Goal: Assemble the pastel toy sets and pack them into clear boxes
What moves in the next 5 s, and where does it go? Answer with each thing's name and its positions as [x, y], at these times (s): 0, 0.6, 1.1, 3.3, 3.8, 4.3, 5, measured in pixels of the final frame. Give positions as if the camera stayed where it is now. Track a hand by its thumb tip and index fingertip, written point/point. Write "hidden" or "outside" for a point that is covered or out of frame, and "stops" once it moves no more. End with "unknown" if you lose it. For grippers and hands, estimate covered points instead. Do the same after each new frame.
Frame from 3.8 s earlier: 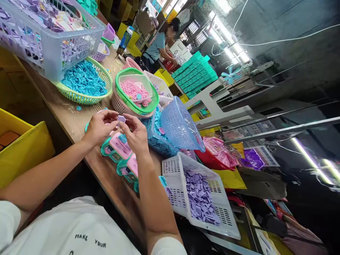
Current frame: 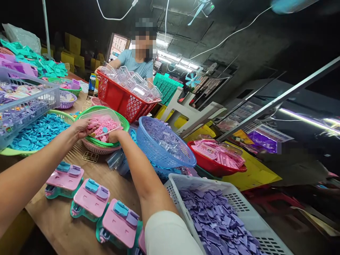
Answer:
tiny pink toy faucets: hidden hidden hidden hidden hidden [117, 126] outside
right hand: [109, 142]/[108, 142] [113, 134]/[111, 126] [100, 121]/[96, 119] [98, 112]/[103, 116] [116, 113]/[108, 111] [113, 129]/[124, 142] outside

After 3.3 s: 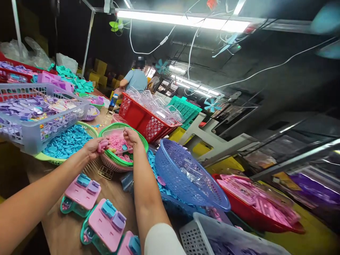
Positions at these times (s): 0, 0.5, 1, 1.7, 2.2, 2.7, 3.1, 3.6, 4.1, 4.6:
tiny pink toy faucets: hidden hidden [147, 147] outside stops
right hand: [121, 127]/[126, 132] [138, 130]/[131, 127] [143, 150]/[155, 167] outside outside outside outside outside outside outside

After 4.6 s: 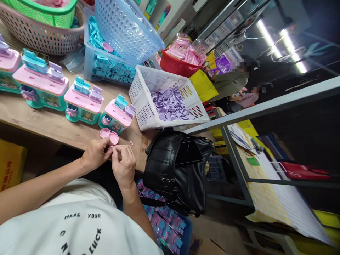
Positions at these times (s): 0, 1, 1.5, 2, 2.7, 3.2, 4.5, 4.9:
round pink toy basin: [108, 147] [110, 114] [113, 112] [113, 111] [116, 113] [117, 112] [121, 113] [121, 113]
round pink toy basin: [114, 137] [114, 137] [114, 137] [114, 137] [114, 137] [114, 137] [122, 137] [119, 138]
left hand: [111, 147]/[109, 149] [101, 121]/[108, 109] [100, 121]/[109, 108] [101, 122]/[112, 111] [105, 125]/[115, 115] [105, 126]/[115, 115] [124, 132]/[117, 139] [125, 134]/[115, 141]
right hand: [115, 148]/[111, 151] [114, 114]/[112, 112] [112, 114]/[114, 117] [116, 116]/[113, 114] [121, 118]/[116, 113] [120, 119]/[117, 113] [129, 135]/[126, 136] [123, 142]/[118, 139]

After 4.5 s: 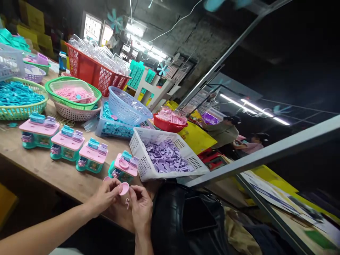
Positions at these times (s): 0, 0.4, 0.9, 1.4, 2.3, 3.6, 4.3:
round pink toy basin: [124, 188] [122, 189] [120, 190] [118, 189] [103, 183] [90, 150] [93, 154]
left hand: [126, 183]/[120, 190] [126, 185]/[117, 192] [123, 186]/[116, 189] [120, 190]/[118, 193] [105, 173]/[102, 178] [85, 156]/[92, 154] [111, 183]/[111, 179]
right hand: [131, 186]/[128, 188] [125, 194]/[121, 190] [127, 194]/[123, 193] [121, 192]/[119, 190] [100, 182]/[101, 177] [91, 155]/[88, 153] [130, 194]/[129, 193]

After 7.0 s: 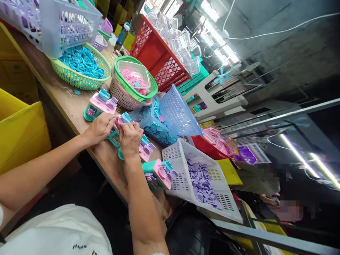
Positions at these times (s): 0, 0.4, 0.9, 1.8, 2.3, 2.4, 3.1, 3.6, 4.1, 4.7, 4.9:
round pink toy basin: [118, 123] [118, 123] [119, 123] [126, 121] stops
round pink toy basin: [167, 194] [167, 194] [167, 194] [167, 194] [163, 199] [164, 198] [165, 195] [162, 198] [163, 196] [157, 196] [155, 197]
left hand: [116, 119]/[119, 121] [116, 121]/[122, 120] [118, 121]/[121, 122] [151, 185]/[149, 180] [153, 192]/[149, 191] [155, 192]/[149, 190] [163, 194]/[153, 184] [168, 202]/[153, 195] [167, 198]/[151, 189] [155, 192]/[150, 192] [152, 190]/[149, 192]
right hand: [118, 124]/[117, 127] [118, 124]/[116, 129] [119, 127]/[119, 129] [158, 204]/[156, 200] [155, 216]/[153, 208] [153, 219]/[154, 208] [154, 191]/[152, 190] [155, 192]/[152, 189] [159, 192]/[154, 190] [158, 193]/[152, 192] [157, 191]/[150, 192]

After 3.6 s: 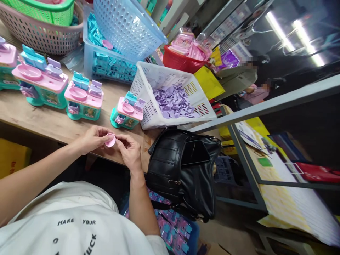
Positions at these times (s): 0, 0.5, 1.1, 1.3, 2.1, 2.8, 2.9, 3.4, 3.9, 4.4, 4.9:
round pink toy basin: [110, 140] [112, 138] [113, 141] [112, 143] [53, 123] outside outside outside outside outside outside
tiny pink toy faucets: [122, 137] [122, 134] [118, 137] [114, 137] hidden hidden hidden hidden hidden hidden hidden
left hand: [122, 141]/[115, 142] [122, 137]/[113, 138] [115, 138]/[114, 140] [112, 139]/[113, 141] [53, 118]/[57, 121] unknown
right hand: [116, 138]/[114, 137] [121, 137]/[119, 137] [119, 137]/[116, 140] [117, 137]/[114, 141] [55, 128]/[59, 124] outside outside outside outside outside outside

